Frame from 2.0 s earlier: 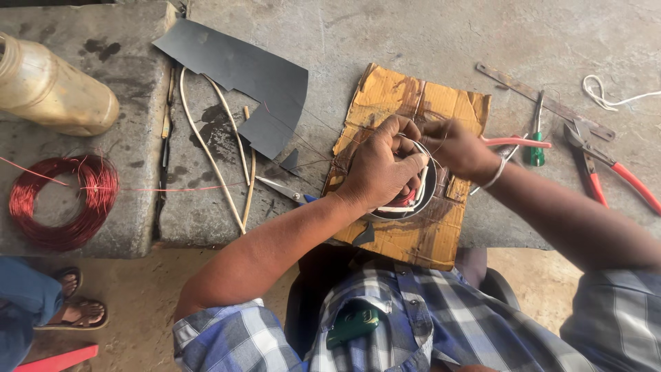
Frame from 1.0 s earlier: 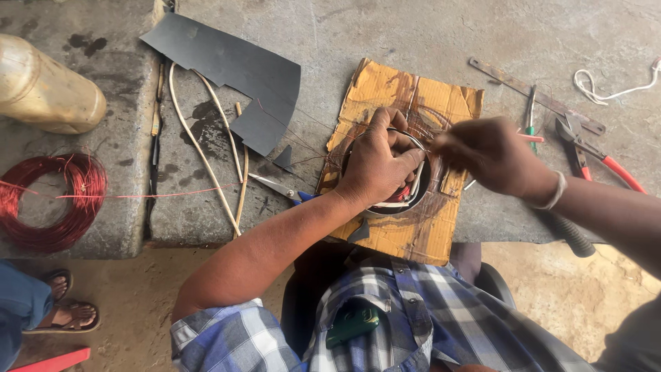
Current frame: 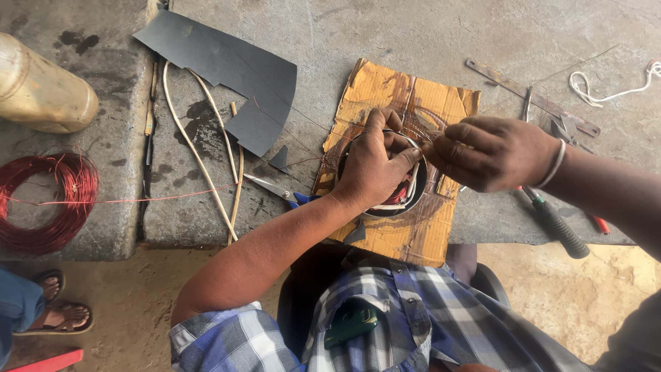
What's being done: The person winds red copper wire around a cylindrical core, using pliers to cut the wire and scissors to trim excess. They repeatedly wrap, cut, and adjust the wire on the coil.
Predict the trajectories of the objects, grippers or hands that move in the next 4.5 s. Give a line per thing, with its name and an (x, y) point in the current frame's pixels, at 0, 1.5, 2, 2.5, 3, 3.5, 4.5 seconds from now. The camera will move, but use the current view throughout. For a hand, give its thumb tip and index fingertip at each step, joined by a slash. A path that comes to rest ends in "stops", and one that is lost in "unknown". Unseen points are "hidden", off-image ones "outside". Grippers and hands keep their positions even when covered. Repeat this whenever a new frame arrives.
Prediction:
pink-handled combination pliers: (443, 121) (443, 121) (443, 121) (443, 121) (443, 121) (443, 121) (462, 135)
cylindrical stator with red copper windings: (386, 177) (388, 169) (389, 167) (390, 165) (389, 162) stops
thin copper wire lead: (422, 150) (427, 142) (428, 142) (430, 136) (431, 135) (430, 132) (436, 137)
left hand: (421, 150)/(399, 128) (417, 143)/(398, 121) (417, 142)/(398, 119) (418, 140)/(399, 116) (418, 136)/(398, 114) stops
right hand: (436, 152)/(425, 149) (440, 147)/(440, 141) (436, 143)/(445, 142) (438, 142)/(440, 128) (435, 141)/(440, 129) (443, 139)/(445, 123) (494, 152)/(484, 118)

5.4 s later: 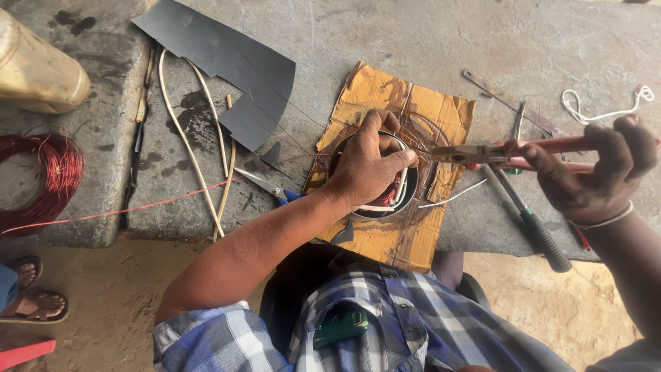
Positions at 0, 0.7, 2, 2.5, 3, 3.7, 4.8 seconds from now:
pink-handled combination pliers: (501, 155) (476, 179) (491, 171) (484, 167) (473, 190) (478, 169) (481, 172)
right hand: (520, 160)/(529, 140) (513, 199)/(486, 187) (504, 201)/(498, 183) (503, 178)/(510, 155) (501, 202)/(485, 199) (499, 169)/(500, 144) (516, 179)/(505, 156)

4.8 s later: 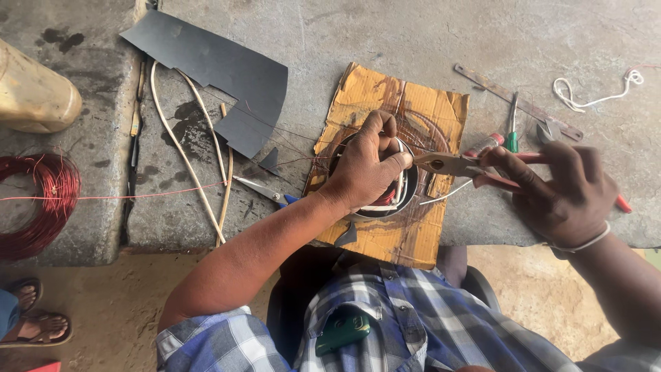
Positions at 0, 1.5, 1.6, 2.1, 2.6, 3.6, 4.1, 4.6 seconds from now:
pink-handled combination pliers: (475, 167) (461, 220) (433, 220) (419, 229) (408, 207) (406, 208) (414, 224) (407, 219)
thin copper wire lead: (415, 160) (423, 138) (412, 142) (409, 155) (423, 165) (418, 167) (407, 168) (399, 164)
left hand: (405, 156)/(394, 137) (423, 127)/(414, 125) (413, 135)/(401, 135) (407, 143)/(395, 143) (420, 157)/(411, 155) (416, 162)/(406, 160) (401, 159)/(394, 157) (388, 167)/(379, 163)
right hand: (510, 172)/(497, 150) (481, 249)/(442, 218) (459, 256)/(413, 229) (448, 268)/(398, 234) (429, 240)/(387, 214) (427, 240)/(390, 207) (442, 257)/(394, 228) (435, 249)/(395, 230)

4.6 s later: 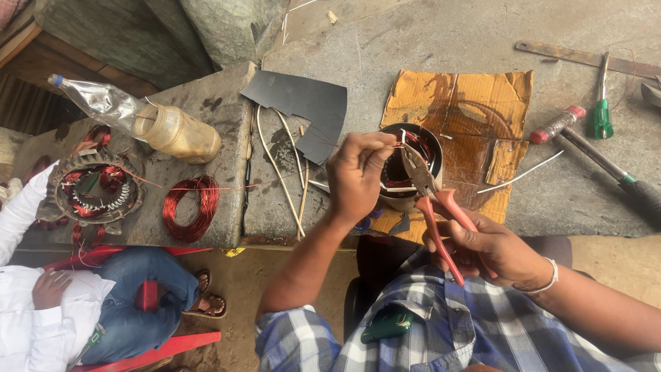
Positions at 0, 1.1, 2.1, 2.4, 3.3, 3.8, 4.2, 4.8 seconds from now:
pink-handled combination pliers: (433, 199) (445, 216) (492, 252) (569, 226) (532, 130) (518, 128) (540, 129) (537, 130)
thin copper wire lead: (399, 145) hidden hidden hidden (428, 142) (421, 143) (432, 141) (426, 139)
left hand: (388, 148)/(381, 146) (410, 169)/(417, 157) outside (428, 121)/(439, 109) (416, 146)/(421, 145) stops
right hand: (457, 225)/(426, 212) (452, 237)/(431, 222) (521, 275)/(486, 265) (570, 257)/(544, 236) (576, 119)/(518, 102) (518, 120)/(475, 114) (561, 134)/(529, 117) (575, 128)/(532, 102)

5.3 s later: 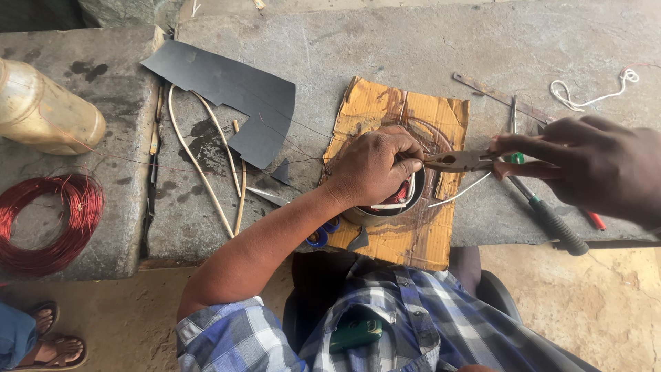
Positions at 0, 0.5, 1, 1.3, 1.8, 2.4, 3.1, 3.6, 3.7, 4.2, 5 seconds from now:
pink-handled combination pliers: (494, 162) (535, 169) (540, 172) (541, 171) (544, 170) stops
blue-handled scissors: (314, 229) (314, 229) (314, 229) (314, 229) (310, 219) (480, 283) (487, 262) (482, 248) (486, 245) (452, 194) (499, 204)
thin white insulation sleeve: (462, 192) (462, 192) (462, 192) (462, 192) (462, 192) (462, 192) (489, 185) (485, 188) (472, 190) stops
left hand: (419, 165)/(414, 162) (421, 171)/(416, 165) (378, 229)/(381, 226) (282, 233)/(287, 214) (282, 218)/(285, 213) (470, 261)/(471, 255) (459, 211)/(454, 210) (468, 219)/(461, 219) (466, 217)/(460, 215) (467, 240)/(464, 233) (384, 243)/(378, 242)
right hand: (530, 172)/(501, 151) (553, 204)/(544, 179) (530, 189)/(552, 165) (449, 267)/(441, 260) (449, 270)/(441, 256) (493, 303)/(470, 280) (500, 290)/(477, 276) (483, 275)/(474, 265) (491, 274)/(481, 260) (477, 249)/(471, 219) (482, 184)/(467, 172)

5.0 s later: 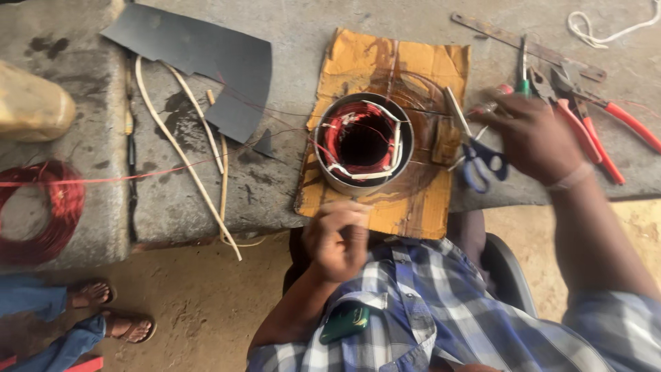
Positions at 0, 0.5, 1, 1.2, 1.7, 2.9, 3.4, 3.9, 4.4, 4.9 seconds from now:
cylindrical stator with red copper windings: (362, 143) (362, 143) (374, 151) (374, 152) (375, 151) (368, 141) (367, 142) (367, 143) (366, 144) (366, 151)
thin copper wire lead: hidden hidden (411, 112) (411, 113) (411, 112) (394, 133) (390, 136) (392, 135) (392, 136) (382, 135)
left hand: (366, 214)/(358, 213) (409, 174)/(401, 164) (405, 115)/(402, 107) (404, 113)/(399, 107) (404, 113)/(399, 106) (408, 151)/(384, 106) (405, 145)/(380, 104) (398, 148)/(386, 112) (401, 148)/(376, 106) (388, 136)/(367, 98)
right hand: (483, 139)/(465, 125) (426, 169)/(422, 162) (422, 109)/(420, 104) (423, 110)/(420, 103) (417, 116)/(418, 110) (395, 135)/(384, 114) (391, 134)/(383, 127) (395, 128)/(386, 124) (398, 134)/(389, 127) (397, 135)/(387, 130)

